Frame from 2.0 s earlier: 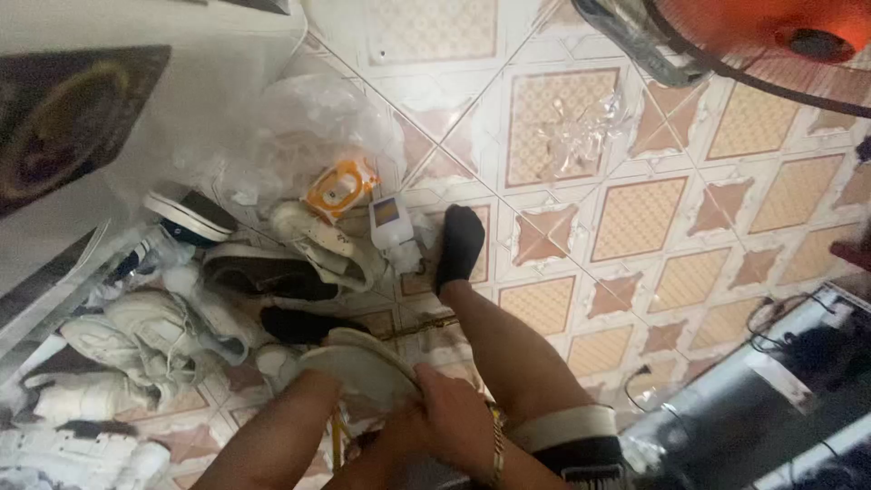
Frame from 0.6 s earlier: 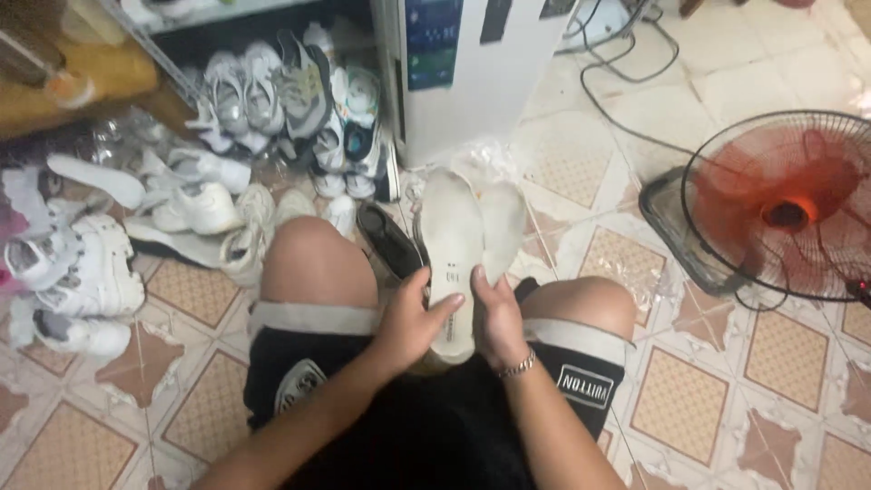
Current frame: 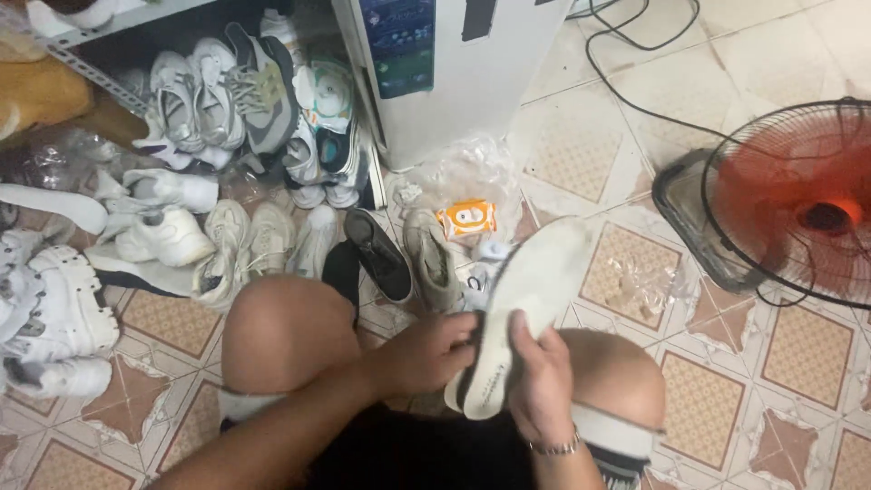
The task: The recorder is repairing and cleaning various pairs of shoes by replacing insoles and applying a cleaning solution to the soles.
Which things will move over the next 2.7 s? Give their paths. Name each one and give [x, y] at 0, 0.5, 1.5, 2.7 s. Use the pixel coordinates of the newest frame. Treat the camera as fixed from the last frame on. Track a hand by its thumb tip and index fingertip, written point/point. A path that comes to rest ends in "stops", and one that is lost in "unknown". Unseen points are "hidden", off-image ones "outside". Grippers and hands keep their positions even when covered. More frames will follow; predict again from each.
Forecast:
off-white insole: [525, 310] [539, 311] [465, 310] [447, 363]
off-white insole: [463, 381] [504, 309] hidden hidden
black canvas sneaker with white toe: [336, 150] [341, 162] [142, 263] [280, 424]
left hand: [476, 342]/[488, 334] [340, 194]/[333, 167] [160, 290]/[129, 252] outside/[333, 472]
right hand: [515, 319]/[498, 310] [533, 313]/[526, 311] [461, 309]/[453, 320] [442, 379]/[437, 355]

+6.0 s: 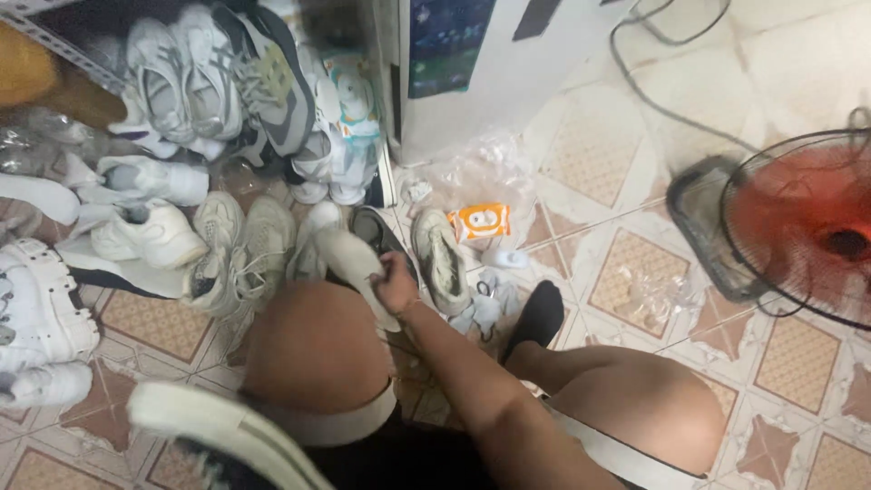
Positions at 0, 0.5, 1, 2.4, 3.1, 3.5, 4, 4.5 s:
off-white insole: [357, 269] [513, 350] outside outside outside outside hidden hidden
black canvas sneaker with white toe: hidden outside [329, 464] [339, 456] [334, 461] [342, 466] [332, 436] [354, 415]
right hand: [373, 275]/[385, 260] [486, 407]/[526, 318] outside outside outside outside outside/[409, 488] [457, 478]/[460, 464]

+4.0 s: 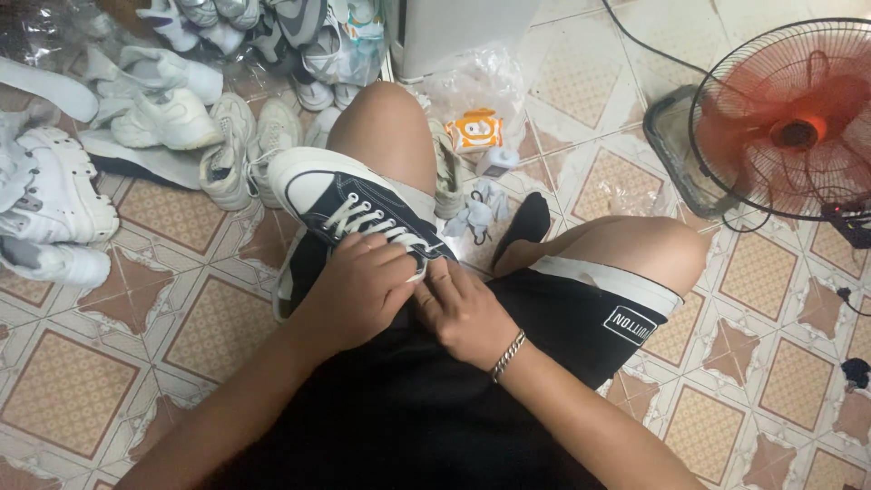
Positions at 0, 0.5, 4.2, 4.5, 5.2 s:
black canvas sneaker with white toe: [357, 218] [370, 229] outside outside outside
right hand: [425, 306]/[415, 274] [451, 297]/[454, 291] outside outside outside

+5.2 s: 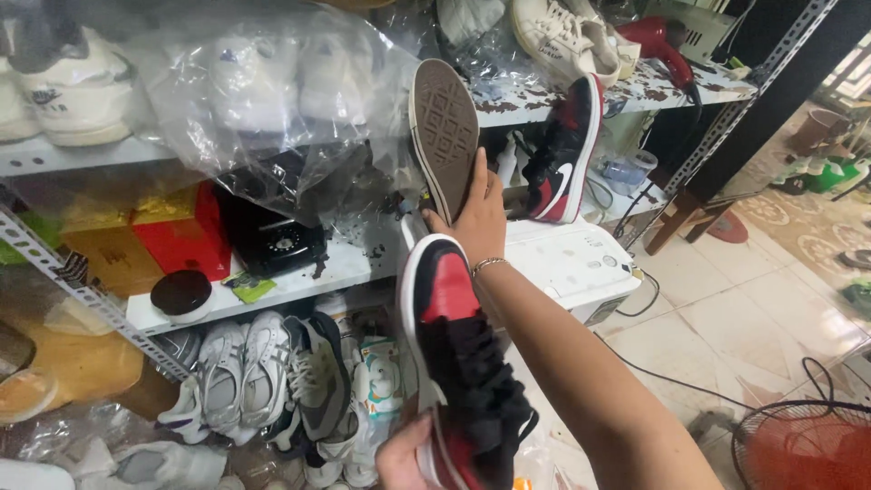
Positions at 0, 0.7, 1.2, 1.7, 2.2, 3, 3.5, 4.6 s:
red and black Nike sneaker: [460, 367] [477, 354] [458, 354] [467, 352] [591, 389] [623, 485] [612, 489] [612, 489]
red and black Nike sneaker: [565, 152] [565, 152] [564, 137] [620, 131] outside [664, 485] outside outside
left hand: [442, 434]/[421, 414] [448, 404]/[457, 362] [434, 404]/[434, 366] [437, 395]/[436, 359] [576, 443]/[542, 361] [529, 376]/[522, 348] [442, 377]/[441, 363] [524, 410]/[519, 386]
right hand: [429, 215]/[490, 147] [429, 215]/[493, 146] [525, 182]/[607, 150] [562, 198]/[640, 155] outside/[675, 480] outside [562, 467]/[574, 448] [474, 403]/[480, 396]

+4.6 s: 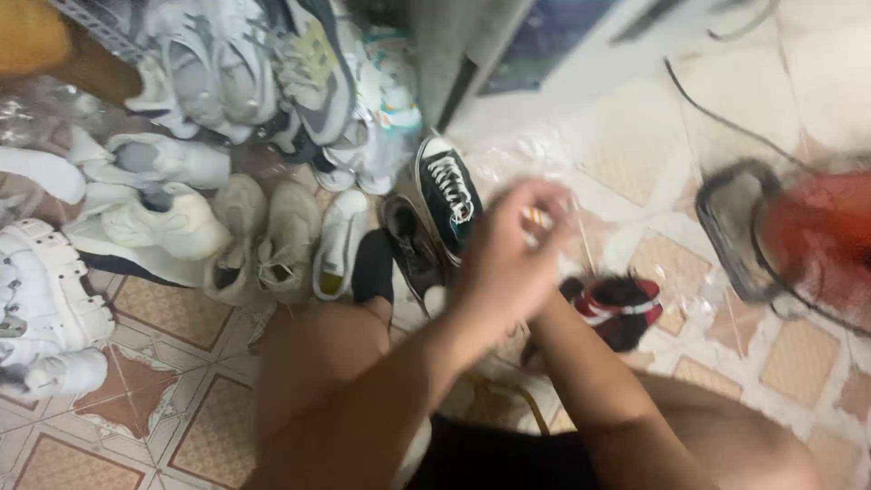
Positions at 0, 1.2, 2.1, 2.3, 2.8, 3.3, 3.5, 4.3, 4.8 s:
off-white insole: [435, 302] [414, 324] [524, 412] outside outside outside outside outside outside
black canvas sneaker with white toe: [448, 197] [529, 205] outside [362, 484] [357, 485] [358, 475] [352, 478] outside outside
left hand: [565, 227]/[564, 195] [497, 215]/[519, 149] outside outside outside outside outside outside outside
right hand: [481, 205]/[489, 199] [431, 342]/[435, 337] [523, 391]/[513, 357] outside/[561, 458] outside outside outside outside outside

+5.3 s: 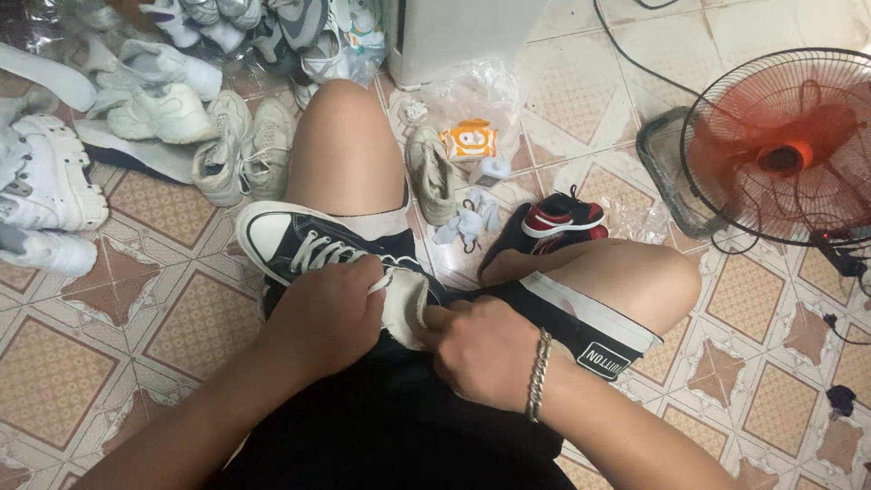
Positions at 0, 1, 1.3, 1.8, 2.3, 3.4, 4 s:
black canvas sneaker with white toe: [324, 259] [321, 249] [324, 250] [332, 247] [323, 238] [346, 250] [359, 242]
left hand: [378, 292]/[367, 290] [378, 289]/[373, 286] [380, 288]/[372, 288] [385, 293]/[382, 287] [387, 293]/[383, 291] [310, 225]/[256, 182] [332, 225]/[278, 183]
right hand: [444, 365]/[441, 347] [393, 330]/[388, 308] [443, 358]/[417, 311] [411, 352]/[398, 312] [396, 325]/[393, 300] [432, 304]/[407, 294] [424, 288]/[426, 288]

